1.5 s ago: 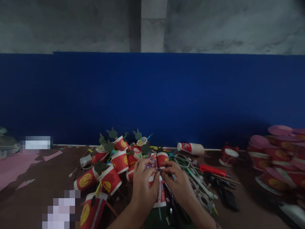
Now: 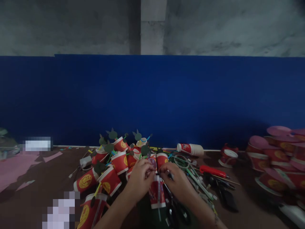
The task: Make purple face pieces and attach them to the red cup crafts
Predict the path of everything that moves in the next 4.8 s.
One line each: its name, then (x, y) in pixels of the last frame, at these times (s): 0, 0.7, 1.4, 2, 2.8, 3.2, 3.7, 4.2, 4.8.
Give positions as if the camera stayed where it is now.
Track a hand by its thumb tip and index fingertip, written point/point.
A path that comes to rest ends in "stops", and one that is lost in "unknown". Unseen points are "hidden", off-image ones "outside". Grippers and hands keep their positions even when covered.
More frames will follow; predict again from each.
red paper cup craft with straws: (157, 193) (155, 207) (160, 210) (161, 213) (160, 209) (163, 210) (167, 200) (168, 203) (168, 205)
purple face piece: (151, 174) (154, 174) (160, 176) (158, 176) (164, 171) (166, 171) (170, 167) (167, 170) (164, 169)
left hand: (152, 172)/(155, 172) (152, 173)/(149, 161) (160, 180)/(155, 165) (161, 179)/(155, 165) (157, 179)/(154, 164) (158, 177)/(155, 165) (156, 172)/(153, 172) (163, 180)/(161, 177) (160, 175)/(156, 179)
right hand: (164, 173)/(161, 174) (163, 176)/(161, 178) (162, 169)/(165, 172) (161, 172)/(166, 172) (161, 173)/(161, 164) (159, 175)/(160, 173) (164, 168)/(165, 167) (162, 173)/(163, 172) (164, 171)/(163, 175)

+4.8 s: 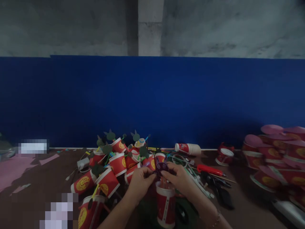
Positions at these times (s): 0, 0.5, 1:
red paper cup craft with straws: (166, 205) (158, 189) (163, 191)
purple face piece: (162, 169) (151, 157) (155, 161)
left hand: (158, 175)/(155, 179) (150, 165)/(147, 169) (152, 168)/(150, 172)
right hand: (162, 171)/(161, 175) (173, 177)/(173, 175) (168, 163)/(171, 173)

